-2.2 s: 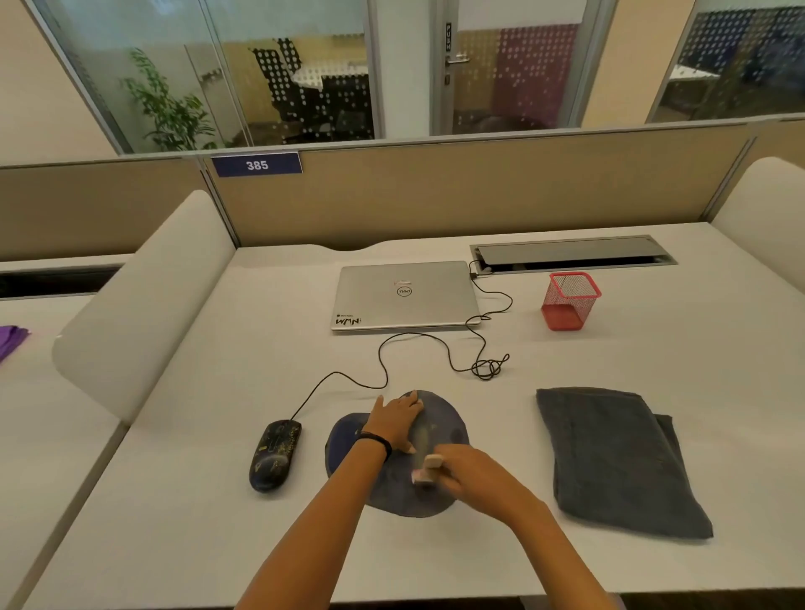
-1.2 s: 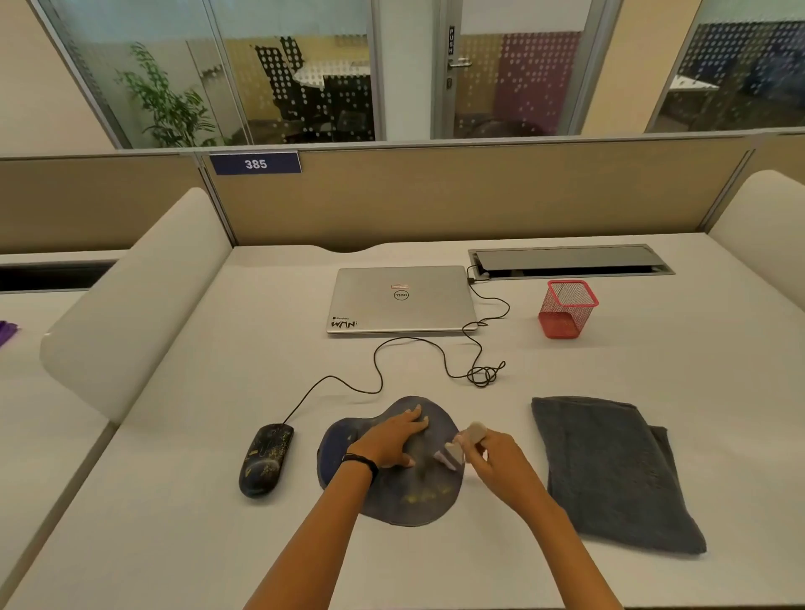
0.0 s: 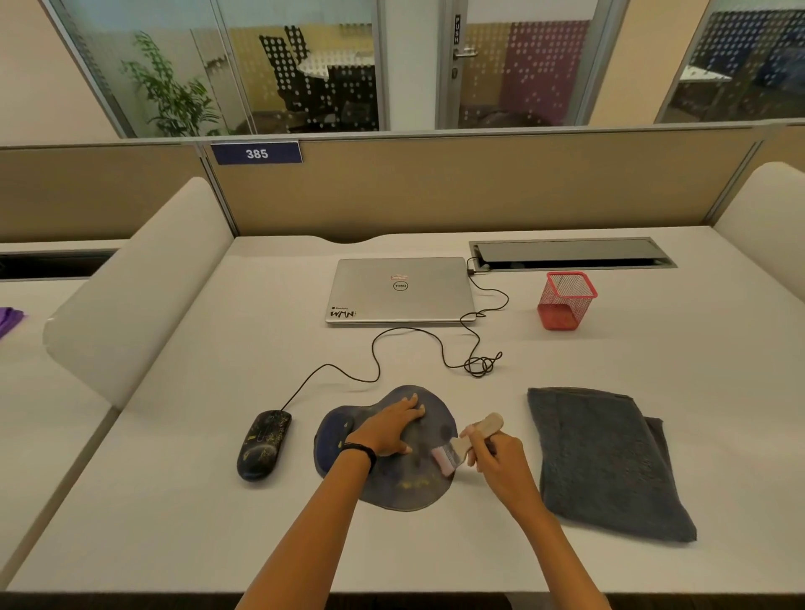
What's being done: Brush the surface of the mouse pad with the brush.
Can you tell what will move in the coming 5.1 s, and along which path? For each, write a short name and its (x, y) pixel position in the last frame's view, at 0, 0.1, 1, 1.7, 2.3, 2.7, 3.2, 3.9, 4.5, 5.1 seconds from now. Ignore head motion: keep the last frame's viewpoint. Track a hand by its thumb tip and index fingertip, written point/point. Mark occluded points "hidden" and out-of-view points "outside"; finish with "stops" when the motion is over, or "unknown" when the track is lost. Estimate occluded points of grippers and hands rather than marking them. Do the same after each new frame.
wooden-handled brush with pink bristles: (464, 444) (464, 458) (463, 451) (462, 459) (466, 446) (458, 459) (457, 450) (449, 469) (449, 466) (427, 492)
right hand: (469, 434)/(467, 456) (465, 437)/(468, 462) (469, 437)/(463, 459) (466, 440)/(462, 464) (472, 433)/(465, 459) (462, 440)/(461, 466) (463, 437)/(456, 457) (452, 445)/(454, 473) (445, 450)/(446, 473) (417, 482)/(425, 490)

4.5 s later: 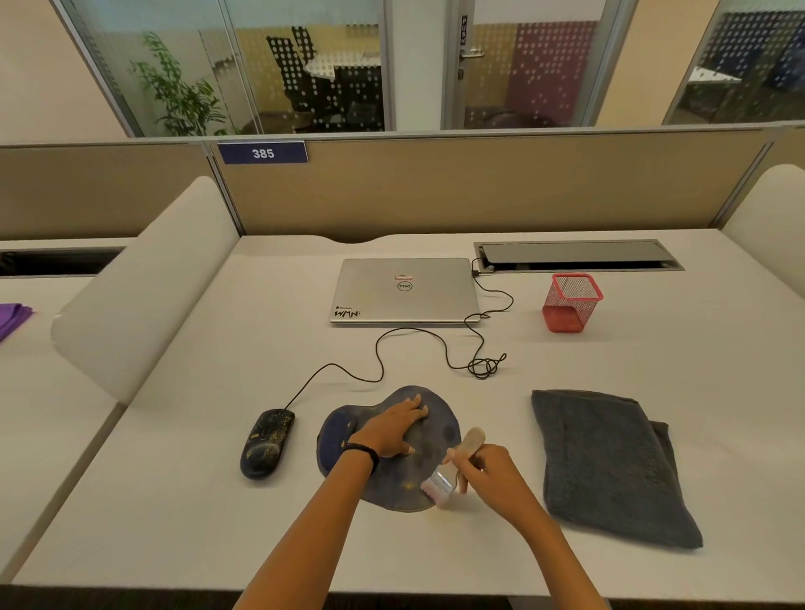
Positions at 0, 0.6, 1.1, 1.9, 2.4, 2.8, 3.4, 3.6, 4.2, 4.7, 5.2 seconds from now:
wooden-handled brush with pink bristles: (452, 467) (430, 493) (423, 481) (421, 455) (412, 475) (415, 464) (409, 475) (412, 479) (412, 471) (428, 470) (452, 428)
right hand: (448, 451)/(449, 474) (420, 482)/(427, 491) (415, 470)/(429, 485) (418, 450)/(411, 455) (406, 464)/(408, 471) (408, 462)/(407, 466) (401, 468)/(408, 478) (409, 474)/(412, 483) (403, 471)/(405, 470) (424, 467)/(427, 486) (454, 424)/(452, 436)

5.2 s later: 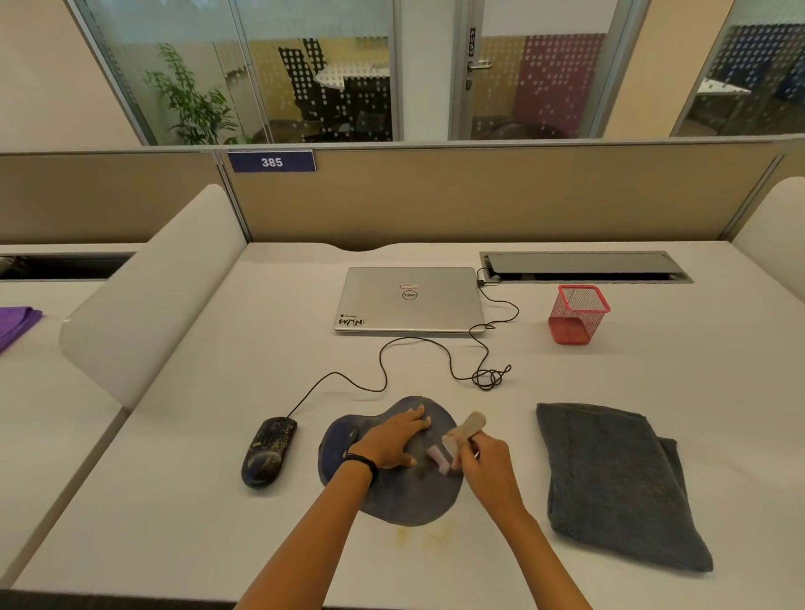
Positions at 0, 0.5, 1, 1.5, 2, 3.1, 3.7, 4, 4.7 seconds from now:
wooden-handled brush with pink bristles: (455, 441) (449, 465) (439, 456) (454, 433) (445, 426) (438, 418) (466, 434) (453, 450) (446, 411)
left hand: (415, 457)/(431, 413) (414, 457)/(431, 413) (414, 456)/(431, 415) (407, 445)/(414, 404) (404, 464)/(398, 408) stops
right hand: (457, 437)/(455, 449) (447, 450)/(451, 471) (446, 446)/(443, 467) (446, 430)/(443, 440) (443, 420)/(439, 424) (431, 416)/(428, 422) (466, 427)/(454, 429) (451, 433)/(441, 448) (445, 397)/(438, 416)

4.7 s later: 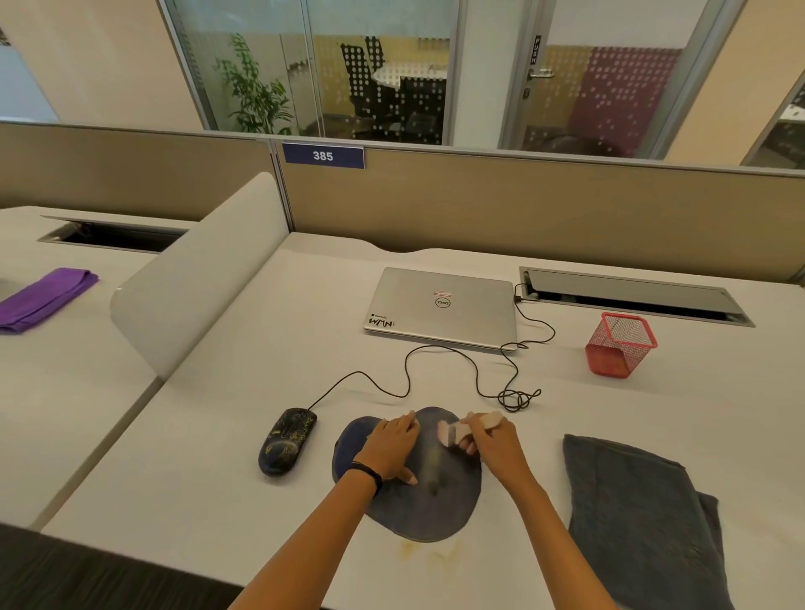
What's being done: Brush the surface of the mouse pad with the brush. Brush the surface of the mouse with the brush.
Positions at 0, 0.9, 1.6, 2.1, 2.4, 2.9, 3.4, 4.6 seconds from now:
wooden-handled brush with pink bristles: (468, 428) (451, 470) (475, 501) (479, 470) (459, 450) (402, 423) (359, 412) (333, 405)
left hand: (416, 472)/(419, 416) (416, 471)/(420, 417) (415, 474)/(419, 417) (416, 470)/(420, 417) (403, 440)/(407, 408) (296, 442)/(285, 398) (288, 468)/(270, 417) (291, 469)/(268, 418)
right hand: (468, 414)/(459, 432) (448, 439)/(442, 463) (475, 477)/(464, 498) (480, 449)/(464, 459) (461, 437)/(444, 443) (403, 418)/(389, 419) (366, 405)/(352, 410) (339, 396)/(335, 401)

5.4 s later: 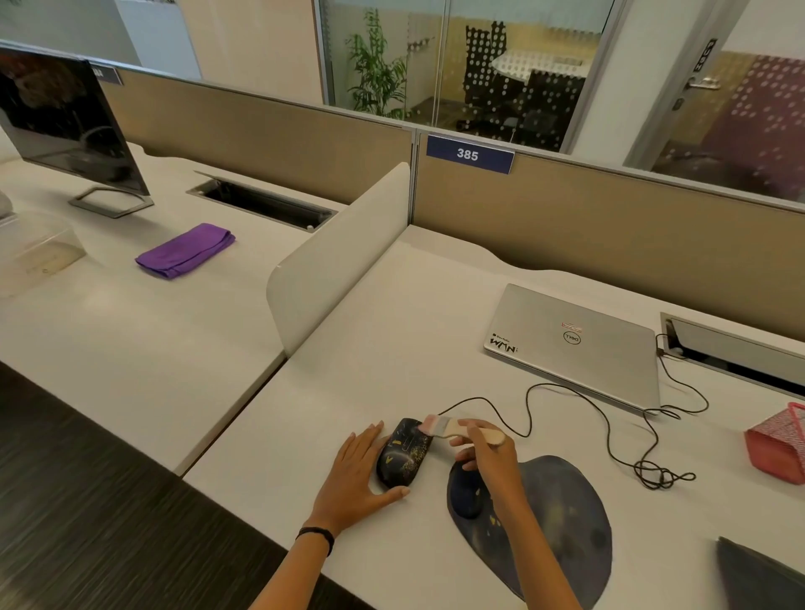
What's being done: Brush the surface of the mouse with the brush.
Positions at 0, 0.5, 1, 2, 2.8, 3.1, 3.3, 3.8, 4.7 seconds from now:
right hand: (474, 425)/(463, 424) (475, 425)/(462, 425) (477, 427)/(461, 426) (479, 431)/(464, 428) (477, 433)/(461, 431) (472, 431)/(457, 433) (466, 426)/(452, 428) (481, 431)/(465, 434) (472, 435)/(457, 441)

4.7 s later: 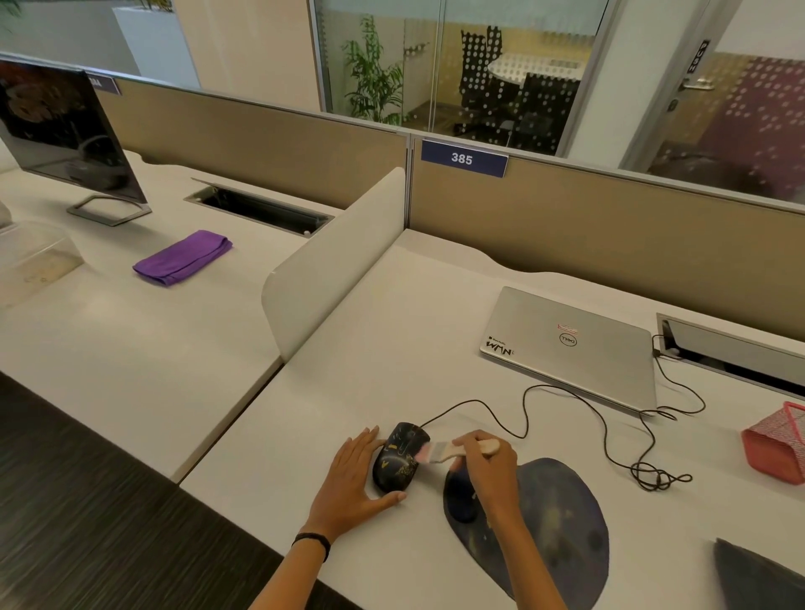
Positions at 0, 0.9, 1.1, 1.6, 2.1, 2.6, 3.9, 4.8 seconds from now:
wooden-handled brush with pink bristles: (457, 449) (443, 444) (452, 451) (455, 470) (446, 473) (437, 475) (544, 493) (700, 564)
left hand: (408, 494)/(390, 435) (408, 493)/(389, 434) (408, 493)/(390, 434) (409, 495)/(390, 434) (409, 502)/(388, 432) (409, 499)/(387, 431) (421, 465)/(403, 415) (646, 488)/(633, 452)
right hand: (467, 439)/(452, 445) (456, 437)/(441, 440) (462, 440)/(447, 444) (460, 458)/(448, 468) (455, 463)/(440, 472) (452, 474)/(435, 477) (577, 472)/(546, 484) (750, 557)/(700, 554)

